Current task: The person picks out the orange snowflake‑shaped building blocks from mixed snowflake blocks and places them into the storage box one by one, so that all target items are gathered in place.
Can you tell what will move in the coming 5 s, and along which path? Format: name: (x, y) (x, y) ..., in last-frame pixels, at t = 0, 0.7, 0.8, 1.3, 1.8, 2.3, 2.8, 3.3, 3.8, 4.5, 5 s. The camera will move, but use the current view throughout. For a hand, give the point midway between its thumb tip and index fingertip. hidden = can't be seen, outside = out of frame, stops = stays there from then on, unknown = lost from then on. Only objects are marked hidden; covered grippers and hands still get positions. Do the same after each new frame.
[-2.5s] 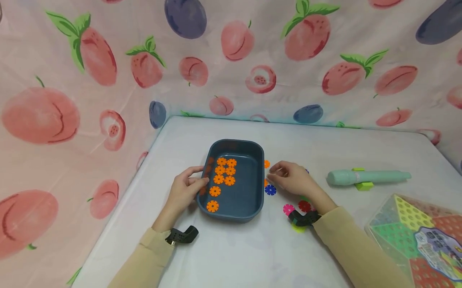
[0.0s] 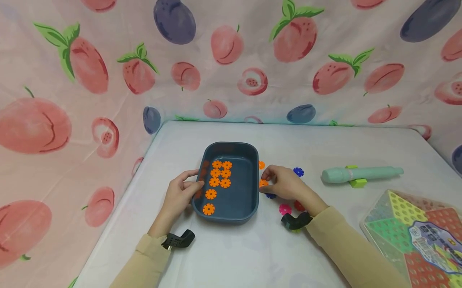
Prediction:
orange snowflake block: (263, 184) (268, 176) (269, 170) (240, 168) (223, 171) (221, 191) stops
right hand: (262, 185) (267, 179) (267, 173) (240, 169) (219, 178) (221, 188) (223, 188) (219, 185) (234, 174) (269, 162) (262, 164)

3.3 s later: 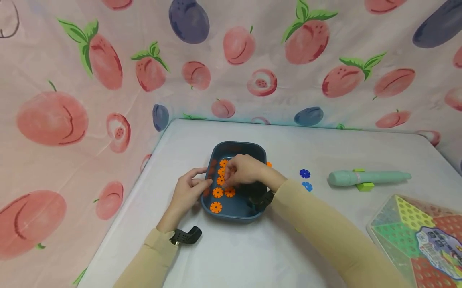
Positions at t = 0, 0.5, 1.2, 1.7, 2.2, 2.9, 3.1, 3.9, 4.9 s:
orange snowflake block: (269, 165) (269, 165) (269, 165) (269, 165) (272, 170) (282, 176) (281, 176) (249, 165) (227, 200)
right hand: (227, 184) (243, 173) (277, 163) (269, 164) (271, 171) (282, 177) (281, 174) (247, 164) (226, 195)

